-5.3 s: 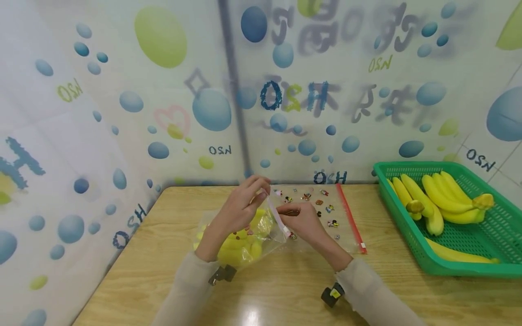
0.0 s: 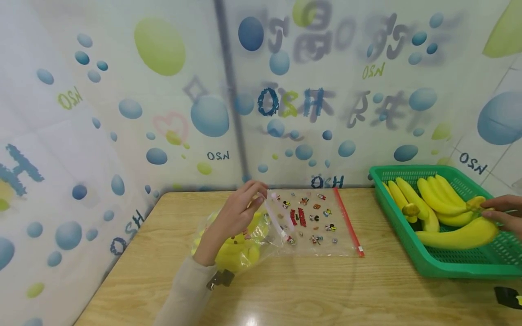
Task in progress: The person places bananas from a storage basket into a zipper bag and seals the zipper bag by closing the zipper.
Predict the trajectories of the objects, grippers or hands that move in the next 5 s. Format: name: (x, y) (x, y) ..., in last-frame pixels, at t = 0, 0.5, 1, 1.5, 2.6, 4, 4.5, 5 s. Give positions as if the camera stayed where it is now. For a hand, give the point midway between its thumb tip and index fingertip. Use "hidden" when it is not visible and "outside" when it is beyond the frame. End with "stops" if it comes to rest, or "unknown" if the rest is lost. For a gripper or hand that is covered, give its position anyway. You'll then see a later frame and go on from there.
single yellow banana: hidden hidden (439, 212) (390, 211) (300, 207) (255, 231) hidden hidden

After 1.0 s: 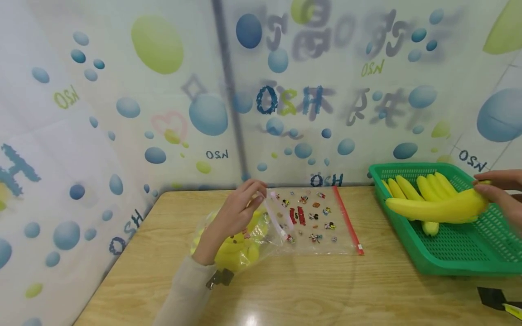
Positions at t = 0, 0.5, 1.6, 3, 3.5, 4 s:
single yellow banana: (439, 210) (389, 210) (299, 206) (254, 230) hidden hidden
right hand: (474, 175) (409, 182) (314, 178) (263, 211) (260, 215) (262, 221)

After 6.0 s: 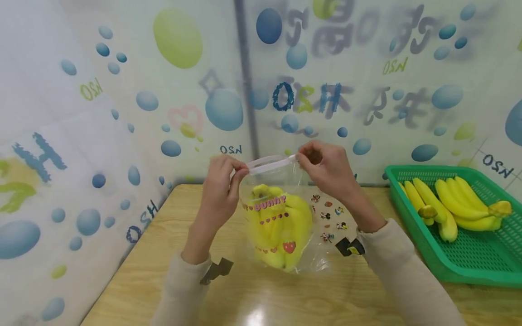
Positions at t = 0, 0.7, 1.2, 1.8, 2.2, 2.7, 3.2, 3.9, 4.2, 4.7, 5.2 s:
clear zipper bag with pink zipper, holding bananas: (277, 220) (302, 229) (313, 235) (316, 242) (317, 243) (314, 238) (314, 234) stops
left hand: (243, 172) (292, 195) (318, 188) (326, 188) (326, 183) (321, 181) (318, 182) (313, 181) (309, 180) (313, 183) (317, 185)
right hand: (294, 158) (327, 177) (335, 182) (331, 186) (334, 183) (341, 179) (346, 176) (332, 179) (336, 178) (334, 180) (326, 184)

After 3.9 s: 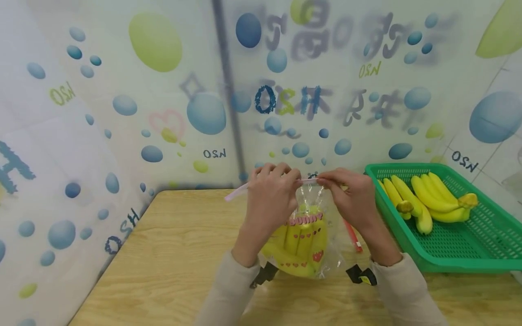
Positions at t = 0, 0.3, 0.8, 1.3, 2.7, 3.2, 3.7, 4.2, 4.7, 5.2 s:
left hand: (296, 181) (292, 181) (296, 184) (300, 185) (283, 184) (278, 185) (281, 186) (287, 187) (281, 187) (276, 188)
right hand: (314, 179) (318, 177) (316, 179) (308, 184) (312, 182) (315, 181) (315, 181) (302, 185) stops

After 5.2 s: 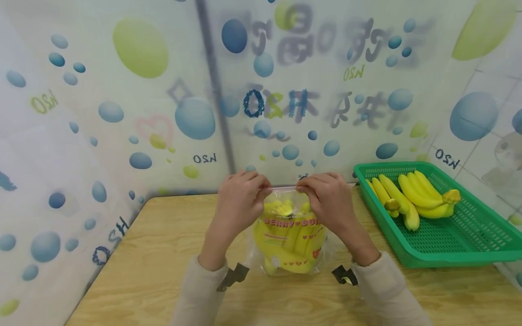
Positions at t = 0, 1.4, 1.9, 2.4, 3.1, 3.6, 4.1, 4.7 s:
clear zipper bag with pink zipper, holding bananas: (288, 233) (290, 233) (292, 233) (292, 232) (286, 229) (232, 211) (196, 217) (189, 213)
left hand: (266, 190) (246, 199) (268, 227) (266, 225) (259, 224) (203, 206) (164, 210) (156, 205)
right hand: (293, 186) (296, 189) (297, 188) (336, 201) (308, 225) (259, 211) (214, 222) (205, 225)

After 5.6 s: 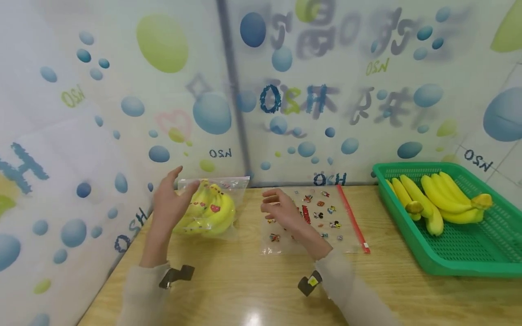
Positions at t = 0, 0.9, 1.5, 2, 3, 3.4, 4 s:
clear cartoon-print bag with red zipper: (318, 218) (318, 218) (318, 218) (309, 222) (308, 221) (309, 228) (298, 227)
left hand: (185, 174) (317, 208) (343, 221) (330, 220) (323, 213) (311, 215) (284, 201)
right hand: (258, 200) (361, 184) (362, 189) (359, 189) (324, 212) stops

